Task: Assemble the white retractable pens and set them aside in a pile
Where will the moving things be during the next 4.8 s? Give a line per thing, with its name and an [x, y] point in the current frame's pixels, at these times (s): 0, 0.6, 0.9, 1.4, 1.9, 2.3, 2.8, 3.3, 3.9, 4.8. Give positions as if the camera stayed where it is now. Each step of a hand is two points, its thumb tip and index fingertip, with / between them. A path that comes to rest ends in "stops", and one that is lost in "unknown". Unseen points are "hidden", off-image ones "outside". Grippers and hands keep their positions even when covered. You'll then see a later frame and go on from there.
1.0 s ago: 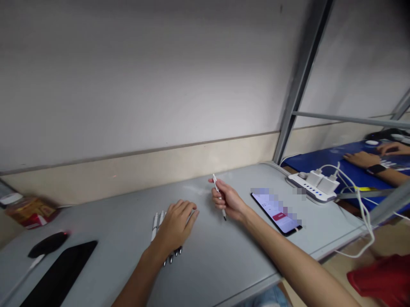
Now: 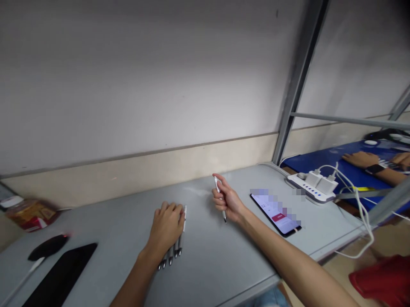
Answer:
white retractable pen: [220, 200] [216, 206] [222, 213] [229, 222] hidden hidden hidden hidden hidden hidden
white retractable pen: [183, 230] [183, 230] [187, 225] [189, 226] [195, 207] [199, 208] [189, 205] [185, 207] [190, 207] [193, 209]
left hand: [183, 213]/[182, 216] [186, 213]/[183, 217] [191, 217]/[188, 220] [194, 216]/[191, 221] [194, 203]/[194, 207] [197, 211]/[200, 207] [188, 209]/[191, 212] [183, 208]/[186, 216] [189, 210]/[190, 211] [189, 209]/[188, 218]
right hand: [218, 181]/[214, 177] [209, 199]/[208, 193] [214, 207]/[212, 193] [220, 204]/[218, 200] [229, 200]/[225, 199] [207, 210]/[201, 198] [204, 197]/[206, 212] [204, 202]/[202, 205] [206, 200]/[208, 205] [207, 204]/[203, 205]

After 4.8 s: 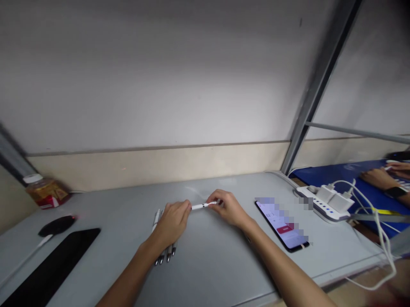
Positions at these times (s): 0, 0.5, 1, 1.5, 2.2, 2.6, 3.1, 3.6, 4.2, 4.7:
white retractable pen: [199, 206] [202, 203] [204, 200] [199, 207] [198, 206] [200, 206] [200, 207] [201, 210] [230, 199] [233, 201]
left hand: [191, 207]/[190, 216] [192, 209]/[199, 205] [189, 207]/[193, 206] [192, 209]/[193, 214] [192, 208]/[193, 211] [192, 209]/[194, 212] [192, 209]/[194, 212] [189, 209]/[191, 217] [193, 212]/[195, 207] [184, 212]/[182, 216]
right hand: [210, 205]/[207, 205] [217, 202]/[210, 200] [224, 198]/[216, 195] [210, 205]/[203, 203] [210, 203]/[210, 206] [210, 208]/[209, 201] [210, 205]/[209, 204] [209, 206]/[209, 217] [225, 183]/[221, 187] [228, 182]/[226, 176]

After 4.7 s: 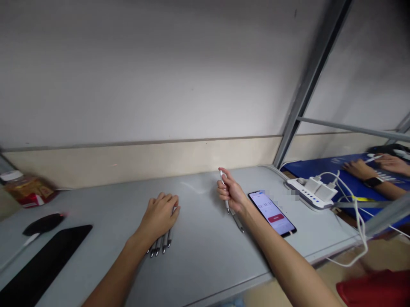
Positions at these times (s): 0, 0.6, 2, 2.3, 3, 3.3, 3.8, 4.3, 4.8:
white retractable pen: [225, 192] [224, 192] [231, 218] [231, 221] stops
white retractable pen: [172, 230] [172, 230] [174, 224] [177, 217] [197, 199] [193, 201] [189, 201] [188, 201] [192, 199]
left hand: [178, 206]/[176, 210] [182, 209]/[182, 209] [181, 211]/[184, 207] [182, 210]/[188, 206] [191, 204]/[192, 198] [187, 201]/[190, 202] [187, 203]/[188, 207] [181, 202]/[182, 208] [185, 201]/[185, 205]
right hand: [222, 175]/[219, 170] [220, 176]/[219, 174] [222, 199]/[220, 193] [219, 197]/[219, 193] [206, 191]/[209, 196] [205, 194]/[208, 209] [205, 194]/[207, 208] [202, 196]/[205, 209] [203, 195]/[202, 199]

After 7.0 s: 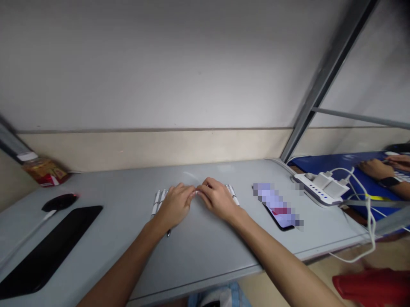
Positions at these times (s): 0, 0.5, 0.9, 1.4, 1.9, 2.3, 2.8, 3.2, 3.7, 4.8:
white retractable pen: [197, 191] [200, 189] [192, 183] [201, 188] [200, 191] [199, 190] [198, 192] [196, 193] [197, 193] [199, 200]
left hand: [195, 193]/[196, 197] [196, 193]/[201, 189] [190, 187]/[194, 184] [193, 192]/[198, 190] [196, 194]/[196, 198] [196, 193]/[198, 193] [196, 193]/[196, 195] [196, 193]/[196, 192] [193, 194]/[195, 198] [189, 201]/[194, 207]
right hand: [199, 194]/[197, 192] [208, 188]/[203, 187] [215, 175]/[211, 174] [208, 189]/[204, 187] [202, 193]/[198, 191] [202, 192]/[199, 191] [202, 193]/[199, 192] [201, 193]/[198, 193] [200, 192]/[200, 201] [199, 202]/[199, 209]

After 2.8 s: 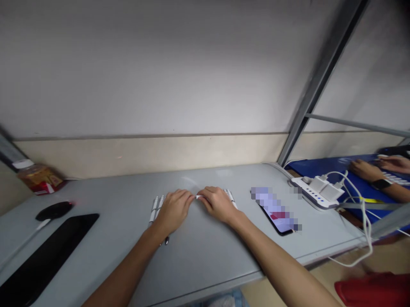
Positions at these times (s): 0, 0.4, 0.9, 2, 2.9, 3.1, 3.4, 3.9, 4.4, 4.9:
white retractable pen: [197, 197] [196, 199] [197, 198] [197, 205] [228, 194] [228, 196] [227, 197] [224, 198] [225, 197] [223, 207]
left hand: [194, 198]/[195, 200] [195, 199]/[194, 197] [192, 199]/[193, 204] [187, 206]/[192, 213] [188, 197]/[188, 196] [178, 195]/[176, 197] [175, 196]/[172, 200] [177, 198]/[173, 200] [178, 198]/[173, 199] [179, 199]/[173, 204]
right hand: [200, 198]/[197, 197] [199, 198]/[197, 198] [198, 197]/[199, 206] [197, 207]/[198, 214] [223, 172]/[222, 171] [224, 172]/[225, 172] [225, 172]/[226, 171] [225, 172]/[226, 171] [225, 171]/[226, 173] [216, 182]/[216, 184]

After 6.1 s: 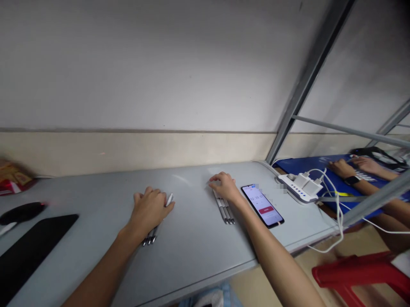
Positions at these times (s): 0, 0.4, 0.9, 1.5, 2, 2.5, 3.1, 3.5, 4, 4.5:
white retractable pen: [163, 213] [187, 200] [188, 187] [187, 186] [188, 190] [182, 193] [190, 202] [189, 205] [183, 207] [185, 201]
left hand: [174, 202]/[164, 210] [190, 199]/[188, 205] [178, 191]/[178, 193] [180, 192]/[182, 192] [179, 193]/[178, 198] [177, 194]/[175, 203] [184, 200]/[186, 205] [182, 202]/[180, 210] [184, 199]/[181, 212] [186, 200]/[187, 201]
right hand: [210, 185]/[209, 182] [195, 198]/[190, 192] [201, 181]/[205, 192] [201, 179]/[202, 194] [200, 183]/[203, 196] [198, 186]/[198, 192] [191, 211]/[192, 212] [186, 206]/[198, 215] [194, 204]/[192, 203] [192, 199]/[190, 198]

